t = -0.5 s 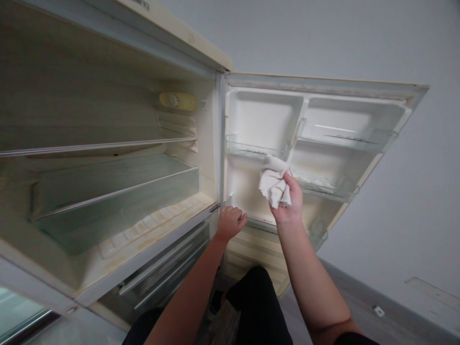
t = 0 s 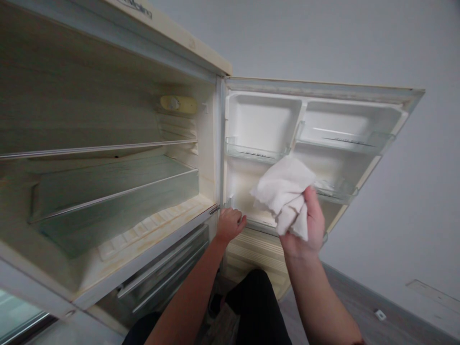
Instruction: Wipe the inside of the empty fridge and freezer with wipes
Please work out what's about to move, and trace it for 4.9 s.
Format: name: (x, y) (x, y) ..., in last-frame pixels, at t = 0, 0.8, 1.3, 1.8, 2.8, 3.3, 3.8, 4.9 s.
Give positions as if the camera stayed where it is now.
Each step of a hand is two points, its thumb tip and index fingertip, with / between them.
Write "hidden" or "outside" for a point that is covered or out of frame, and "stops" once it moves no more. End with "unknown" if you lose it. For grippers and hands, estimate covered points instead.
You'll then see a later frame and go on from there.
white cleaning wipe: (285, 195) (236, 154) (251, 158) (256, 161) (231, 155) (251, 98) (239, 72) (244, 126)
right hand: (304, 188)/(296, 182) (224, 135)/(235, 149) (246, 144)/(257, 150) (249, 152)/(261, 155) (222, 139)/(233, 147) (244, 89)/(241, 104) (240, 61)/(232, 77) (237, 129)/(235, 123)

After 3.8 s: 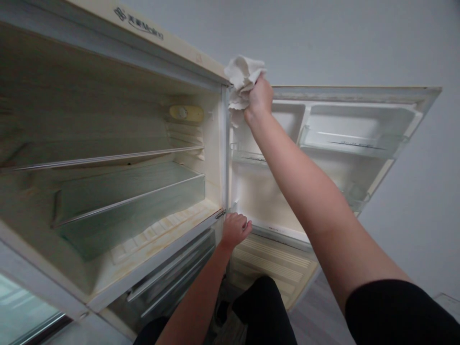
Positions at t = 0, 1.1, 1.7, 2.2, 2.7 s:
white cleaning wipe: (243, 80) (249, 132) (262, 118) (289, 125) (250, 143)
right hand: (244, 70)/(236, 85) (242, 134)/(239, 129) (252, 123)/(251, 120) (255, 136)/(266, 133) (248, 144)/(250, 137)

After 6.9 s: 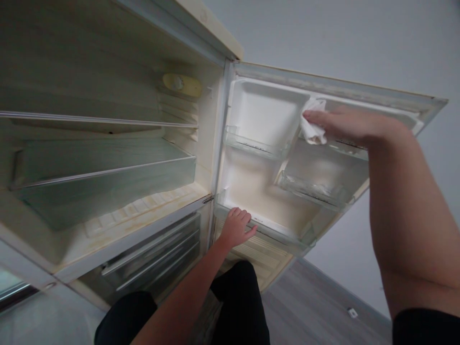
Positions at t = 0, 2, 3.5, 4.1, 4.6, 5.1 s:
white cleaning wipe: hidden hidden (438, 175) (320, 148) (320, 155) (344, 158)

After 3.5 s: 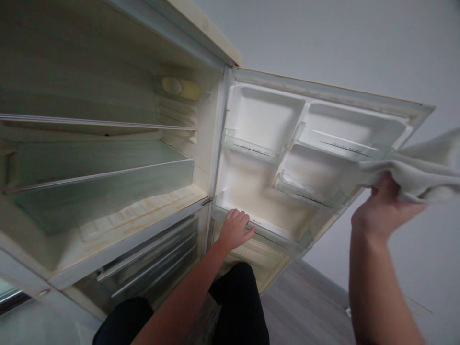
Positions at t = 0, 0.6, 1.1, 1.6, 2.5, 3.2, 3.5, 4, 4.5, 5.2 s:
white cleaning wipe: (413, 172) (314, 149) (313, 155) (335, 159) (353, 175) (296, 114) (332, 111) (372, 119) (316, 115) (359, 133)
right hand: (380, 178)/(416, 168) (306, 149)/(309, 149) (304, 153)/(309, 146) (323, 159)/(334, 150) (341, 157)/(349, 151) (301, 121)/(297, 121) (352, 108)/(345, 98) (386, 116)/(400, 107) (324, 118)/(330, 114) (371, 138)/(379, 123)

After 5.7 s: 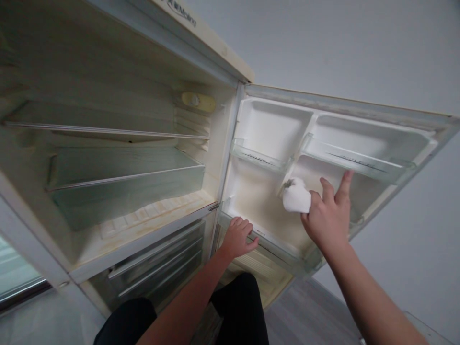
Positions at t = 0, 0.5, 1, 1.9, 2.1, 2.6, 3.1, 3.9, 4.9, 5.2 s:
white cleaning wipe: (296, 196) (297, 183) (304, 178) (304, 179) (316, 185) (320, 190) (297, 179) (320, 189) (291, 186) (324, 207)
right hand: (308, 206)/(304, 191) (300, 184)/(299, 194) (305, 163)/(307, 164) (305, 181)/(309, 171) (321, 190)/(330, 183) (322, 198)/(336, 195) (283, 175)/(293, 176) (335, 197)/(332, 186) (279, 208)/(271, 188) (330, 229)/(320, 209)

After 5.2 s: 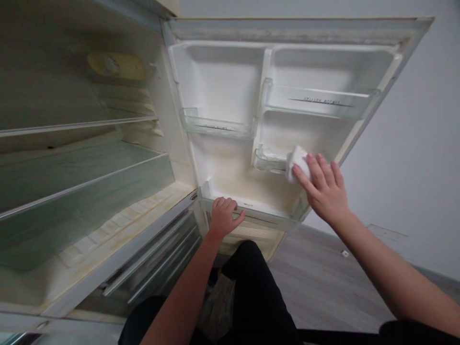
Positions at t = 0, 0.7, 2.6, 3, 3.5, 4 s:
white cleaning wipe: (298, 164) (317, 188) hidden (277, 157) (263, 159) (298, 163)
right hand: (306, 183)/(294, 167) (300, 186)/(302, 179) unknown

